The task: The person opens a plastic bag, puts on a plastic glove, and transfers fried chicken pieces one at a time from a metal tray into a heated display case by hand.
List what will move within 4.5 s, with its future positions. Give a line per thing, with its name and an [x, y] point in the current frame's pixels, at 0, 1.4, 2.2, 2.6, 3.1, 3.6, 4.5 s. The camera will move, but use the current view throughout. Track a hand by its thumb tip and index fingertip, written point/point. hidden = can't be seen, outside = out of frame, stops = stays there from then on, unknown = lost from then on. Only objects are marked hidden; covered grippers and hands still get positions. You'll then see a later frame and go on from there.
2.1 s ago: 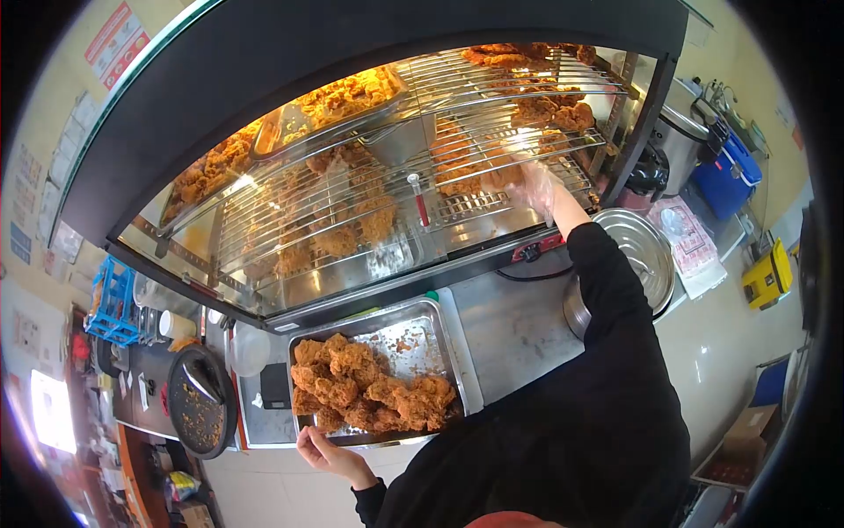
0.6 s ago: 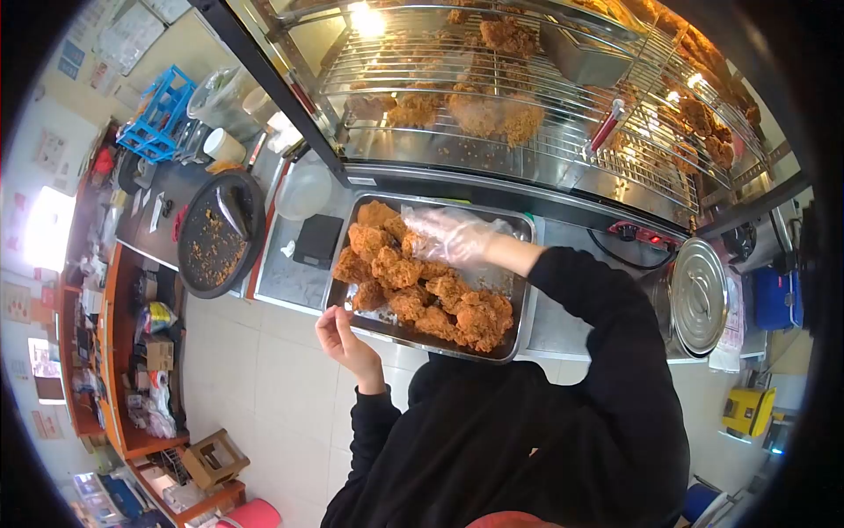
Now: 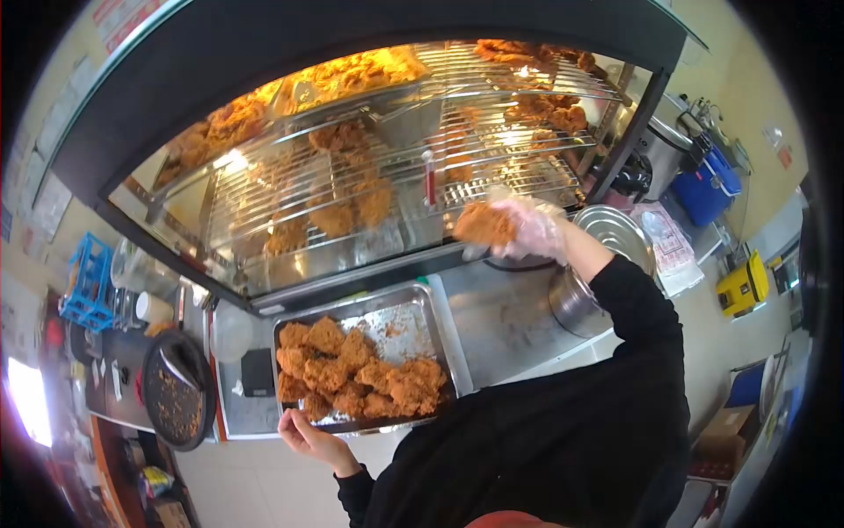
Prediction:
fried chicken piece: [419, 376] [410, 363] [524, 140] hidden hidden hidden hidden
fried chicken piece: [414, 397] [414, 397] [414, 397] [414, 397] [416, 382] [407, 365] [547, 158]
left hand: [293, 415]/[292, 412] [287, 438]/[286, 435] [304, 419]/[305, 416] [297, 426]/[295, 422] [280, 440]/[279, 439] [280, 435]/[277, 432] [299, 420]/[298, 417]
right hand: [494, 207]/[477, 221] [410, 358]/[399, 348] [526, 152]/[523, 156] [433, 303]/[429, 296] [417, 369]/[418, 354] [419, 368]/[407, 354] [542, 183]/[542, 177]

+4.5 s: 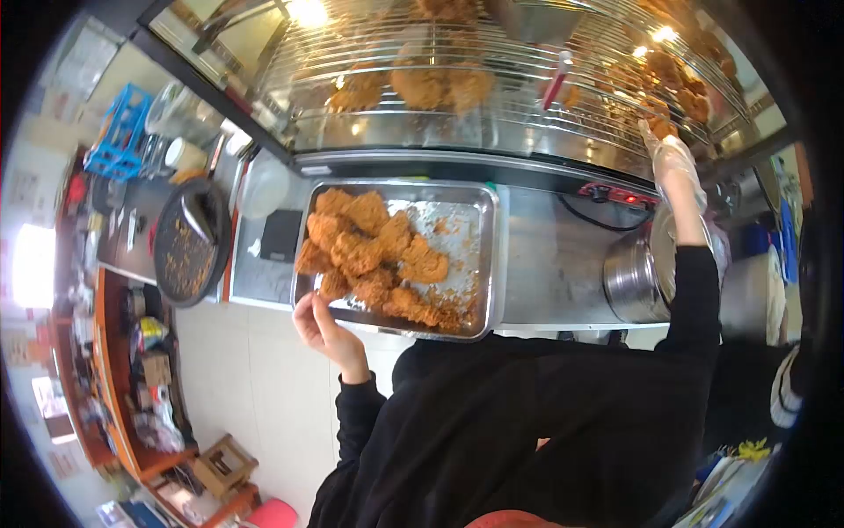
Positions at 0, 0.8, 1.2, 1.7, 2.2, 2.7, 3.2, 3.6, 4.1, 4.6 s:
fried chicken piece: [423, 261] [497, 208] [650, 115] hidden hidden hidden hidden hidden hidden hidden
fried chicken piece: [393, 235] [393, 235] [393, 235] [393, 235] [401, 249] [426, 254] [627, 135] [647, 131] stops
fried chicken piece: [356, 253] [356, 253] [356, 253] [356, 253] [356, 253] [356, 253] [356, 253] [356, 253] [356, 253] [401, 236]
left hand: [314, 302]/[313, 298] [292, 307]/[292, 301] [309, 302]/[309, 298] [290, 313]/[291, 311] [280, 320]/[282, 317] [304, 300]/[304, 298] [318, 292]/[319, 290] [310, 303]/[311, 299] [304, 302]/[302, 299] [283, 323]/[284, 320]
right hand: [653, 149]/[653, 144] [506, 216]/[495, 187] [649, 112]/[643, 117] [475, 211]/[483, 195] [417, 240]/[406, 229] [445, 267]/[433, 243] [644, 144]/[641, 135] [641, 137]/[638, 138] [497, 184]/[518, 187] [424, 224]/[416, 227]

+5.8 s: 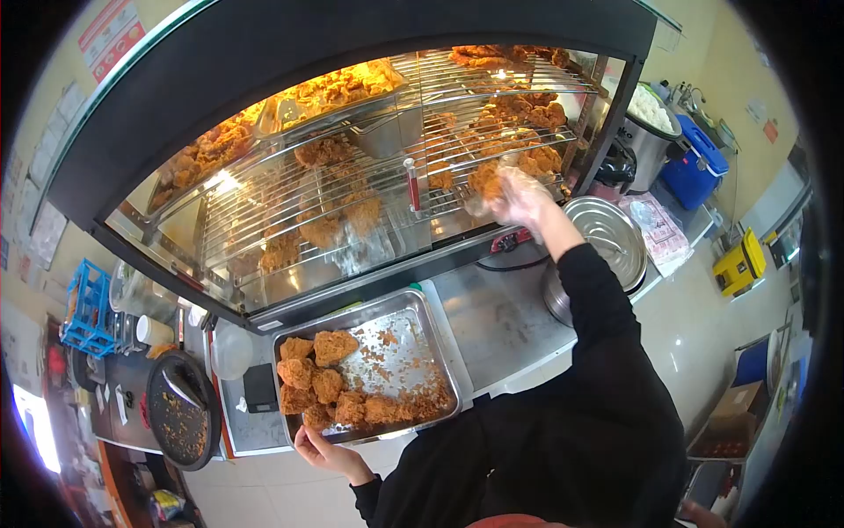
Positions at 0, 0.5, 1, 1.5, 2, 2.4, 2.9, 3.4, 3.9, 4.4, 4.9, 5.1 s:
fried chicken piece: [487, 181] [476, 164] hidden hidden hidden hidden hidden hidden hidden hidden hidden hidden
fried chicken piece: [334, 346] [334, 346] [334, 346] [325, 352] [320, 354] [328, 355] [421, 292] [475, 174] hidden hidden hidden hidden
fried chicken piece: [386, 409] [386, 409] [386, 409] [386, 409] [386, 409] [386, 409] [386, 409] [386, 409] [386, 409] [380, 413] [430, 306] [507, 202]
left hand: [307, 432]/[305, 429] [300, 439]/[301, 437] [303, 448]/[301, 445] [290, 448]/[289, 444] [284, 446]/[284, 444] [284, 457]/[285, 454] [280, 443]/[279, 440] [293, 436]/[292, 433] [285, 452]/[284, 449] [292, 444]/[291, 441] [279, 447]/[279, 444] [282, 440]/[283, 437]
right hand: [500, 176]/[500, 178] [477, 157]/[474, 150] [479, 170]/[480, 168] [317, 372]/[300, 345] [315, 356]/[295, 347] [314, 357]/[309, 356] [436, 266]/[409, 278] [480, 174]/[484, 170] [450, 178]/[454, 173] [361, 413]/[327, 392] [444, 287]/[416, 285] [522, 195]/[503, 186]

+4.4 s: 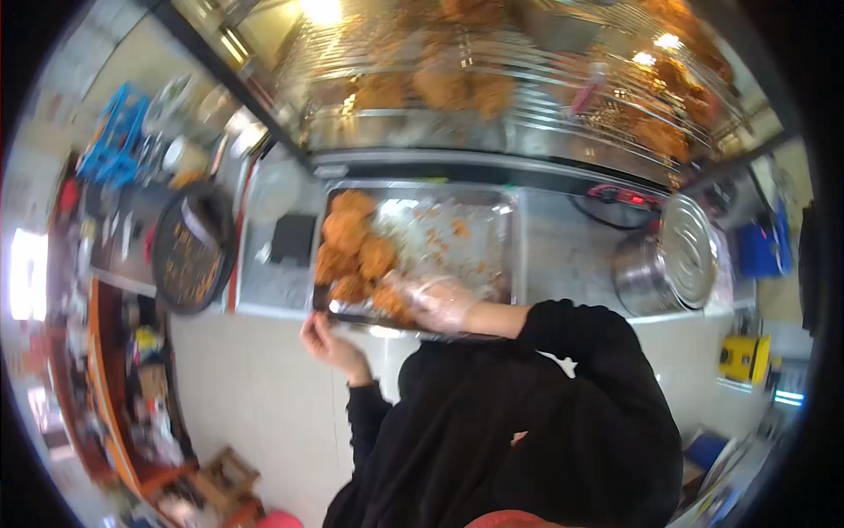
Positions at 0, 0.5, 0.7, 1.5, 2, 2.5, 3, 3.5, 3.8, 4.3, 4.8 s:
fried chicken piece: [425, 309] [541, 219] [644, 161] [668, 130] [659, 134] hidden hidden hidden hidden hidden hidden
fried chicken piece: [389, 298] [389, 298] [389, 298] [389, 298] [389, 298] [389, 298] [385, 301] [399, 303] [470, 255] [645, 167] [622, 139]
left hand: [318, 318]/[317, 314] [304, 319]/[304, 314] [311, 312]/[313, 308] [320, 308]/[321, 303] [321, 312]/[320, 306] [313, 326]/[313, 322] [304, 332]/[302, 327] [303, 332]/[302, 327] [305, 322]/[305, 318] [313, 316]/[311, 311] [326, 321]/[325, 316]
right hand: [415, 305]/[388, 269] [585, 210]/[553, 191] [669, 166]/[655, 146] [664, 122]/[675, 126] [656, 126]/[659, 129] [588, 201]/[575, 206] [388, 314]/[381, 306] [406, 292]/[397, 292] [494, 227]/[462, 234] [683, 169]/[654, 150] [652, 146]/[628, 132]

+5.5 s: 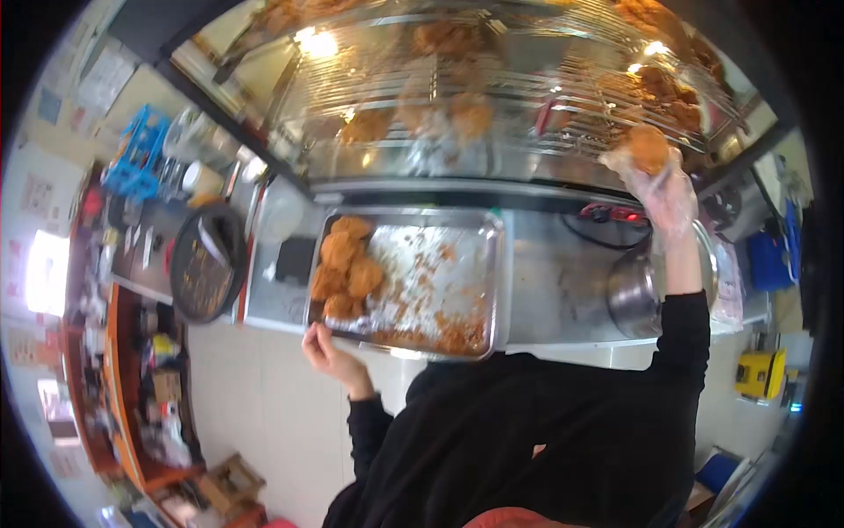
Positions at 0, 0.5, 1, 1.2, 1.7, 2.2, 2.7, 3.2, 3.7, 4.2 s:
fried chicken piece: [646, 149] [603, 49] hidden hidden hidden hidden hidden hidden hidden hidden
left hand: [318, 331]/[319, 328] [325, 334]/[326, 330] [321, 336]/[320, 333] [316, 325]/[316, 322] [484, 288]/[484, 283] [642, 171]/[617, 136] [568, 284]/[599, 274] [488, 300]/[487, 298] [437, 324]/[432, 323] [415, 339]/[413, 331]
right hand: [666, 148]/[638, 136] [607, 73]/[606, 66] [591, 75]/[595, 73] [622, 84]/[627, 89] [618, 67]/[624, 70] [637, 210]/[637, 180] [583, 259]/[582, 230] [514, 268]/[502, 234] [423, 282]/[414, 265] [347, 267]/[334, 245]

